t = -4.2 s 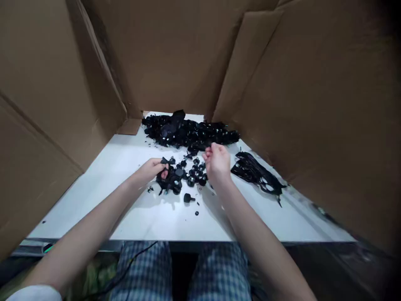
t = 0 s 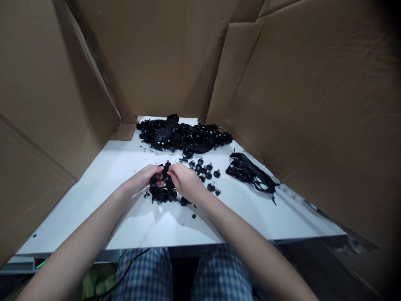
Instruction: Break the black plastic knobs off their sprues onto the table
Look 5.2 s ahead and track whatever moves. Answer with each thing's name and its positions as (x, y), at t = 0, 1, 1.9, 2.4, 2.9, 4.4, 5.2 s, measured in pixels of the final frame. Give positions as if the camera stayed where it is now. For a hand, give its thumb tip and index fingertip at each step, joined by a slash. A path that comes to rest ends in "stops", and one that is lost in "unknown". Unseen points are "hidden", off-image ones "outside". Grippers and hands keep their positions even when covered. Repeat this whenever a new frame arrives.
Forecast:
black plastic sprue sheet, mostly stripped: (162, 184) (163, 185) (163, 182) (163, 183) (159, 180) (163, 182) (163, 173)
black plastic knob: hidden (167, 172) (215, 145) (207, 162) hidden hidden hidden
black plastic knob: hidden hidden hidden hidden (166, 171) (215, 165) hidden
left hand: (163, 168)/(160, 177) (162, 178)/(163, 185) (161, 173)/(164, 174) (163, 172)/(165, 175) (156, 165)/(158, 166) (168, 174)/(162, 183) (169, 173)/(163, 180)
right hand: (171, 171)/(168, 176) (171, 173)/(170, 177) (213, 145)/(213, 147) (208, 159)/(206, 162) (168, 174)/(164, 176) (217, 163)/(214, 163) (170, 175)/(173, 175)

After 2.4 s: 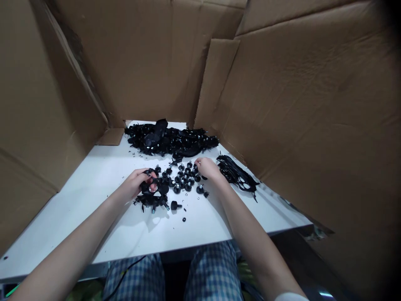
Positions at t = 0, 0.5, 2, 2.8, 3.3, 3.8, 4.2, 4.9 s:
black plastic sprue sheet, mostly stripped: (152, 189) (148, 185) (152, 188) (152, 179) (152, 180) (153, 180) (152, 182) (145, 172)
black plastic knob: hidden (155, 177) (203, 168) hidden hidden hidden hidden hidden
black plastic knob: hidden hidden hidden hidden hidden hidden (157, 180) (204, 145)
left hand: (152, 177)/(155, 180) (145, 171)/(147, 172) (157, 179)/(152, 188) (159, 178)/(153, 186) (157, 184)/(151, 186) (154, 182)/(151, 183) (154, 183)/(152, 184) (149, 179)/(145, 181)
right hand: (197, 163)/(195, 165) (157, 179)/(154, 181) (204, 166)/(202, 166) (160, 180)/(163, 180) (160, 181)/(164, 183) (159, 182)/(165, 184) (158, 182)/(165, 184) (204, 143)/(207, 152)

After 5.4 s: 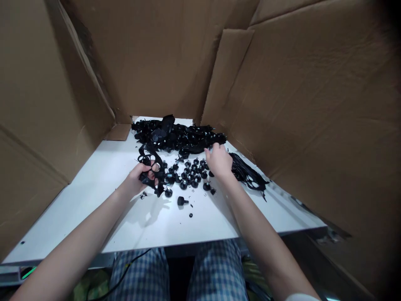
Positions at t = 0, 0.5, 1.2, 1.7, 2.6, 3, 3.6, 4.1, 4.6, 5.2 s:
black plastic sprue sheet, mostly stripped: (151, 167) (163, 167) (165, 171) (165, 172) (152, 163) (156, 166) (162, 169) (160, 171) (161, 170) (152, 163)
black plastic knob: hidden hidden hidden (172, 175) (209, 141) (202, 152) hidden hidden hidden hidden
black plastic knob: hidden hidden hidden hidden hidden hidden hidden hidden (168, 176) (205, 145)
left hand: (151, 168)/(150, 169) (172, 177)/(168, 179) (170, 177)/(166, 183) (165, 184)/(164, 187) (153, 165)/(151, 170) unknown
right hand: (206, 151)/(208, 152) (174, 171)/(176, 174) (174, 176)/(177, 179) (174, 180)/(179, 183) (212, 140)/(210, 146) (199, 152)/(197, 154) (168, 171)/(172, 175) (170, 175)/(172, 177) (170, 177)/(173, 181) (204, 147)/(208, 149)

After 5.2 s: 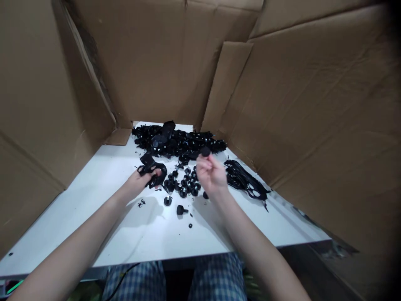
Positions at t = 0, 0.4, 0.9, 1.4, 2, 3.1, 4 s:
black plastic sprue sheet, mostly stripped: (152, 170) (148, 166) (154, 168) (158, 168) (195, 159) (226, 166) (226, 166)
black plastic sprue sheet full of knobs: (164, 135) (164, 135) (164, 135) (164, 135) (164, 135) (161, 135) (155, 185)
black plastic knob: (206, 152) (214, 188) (210, 186) (212, 182) hidden hidden hidden
left hand: (158, 170)/(159, 176) (151, 168)/(153, 169) (160, 172)/(163, 170) (162, 174)/(164, 176) (164, 180)/(173, 176) (157, 169)/(161, 172) (147, 160)/(155, 165)
right hand: (205, 154)/(209, 156) (214, 186)/(216, 187) (212, 186)/(207, 185) (212, 184)/(208, 179) (196, 162)/(192, 153) (149, 147)/(148, 139) (155, 164)/(154, 157)

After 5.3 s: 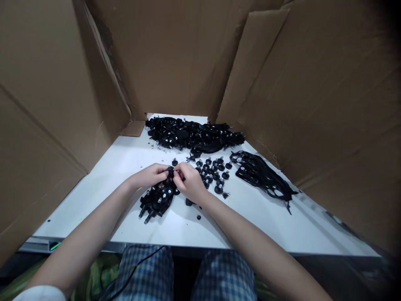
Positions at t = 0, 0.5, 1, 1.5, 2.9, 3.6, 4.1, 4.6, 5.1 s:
black plastic knob: (170, 171) (171, 170) (190, 164) hidden hidden hidden hidden hidden hidden
black plastic knob: hidden hidden hidden (174, 166) (188, 161) hidden hidden hidden hidden
left hand: (171, 174)/(170, 181) (168, 173)/(167, 178) (167, 168)/(168, 175) (171, 168)/(169, 172) (172, 167)/(172, 171) (172, 172)/(169, 175) (168, 173)/(169, 177) stops
right hand: (177, 173)/(177, 175) (175, 173)/(177, 174) (194, 160)/(197, 162) (176, 168)/(177, 168) (186, 161)/(188, 164) (173, 170)/(178, 174) stops

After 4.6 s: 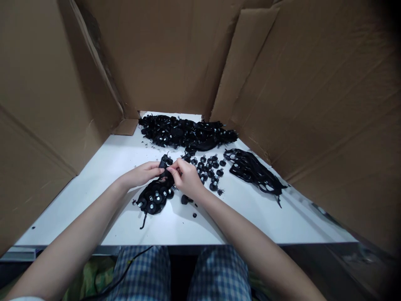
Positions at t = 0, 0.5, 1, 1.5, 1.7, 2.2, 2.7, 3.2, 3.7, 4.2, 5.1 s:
black plastic knob: (165, 162) (165, 163) (165, 163) (172, 164) (188, 150) hidden hidden hidden hidden hidden hidden
black plastic knob: hidden hidden hidden hidden hidden hidden (164, 160) (166, 162) (169, 166) (184, 158) hidden
left hand: (166, 170)/(166, 176) (164, 174)/(165, 177) (164, 173)/(163, 177) (164, 173)/(166, 176) (165, 170)/(168, 174) (159, 162)/(163, 168) (167, 170)/(161, 177) (165, 173)/(162, 178) (165, 170)/(166, 173) (164, 163)/(165, 169) (163, 172)/(164, 174)
right hand: (170, 168)/(173, 172) (168, 168)/(171, 173) (168, 165)/(171, 170) (173, 158)/(176, 164) (189, 147)/(191, 153) (170, 173)/(172, 172) (170, 166)/(171, 170) (170, 165)/(174, 171) (172, 161)/(175, 166) (181, 159)/(183, 162) (166, 172)/(168, 173)

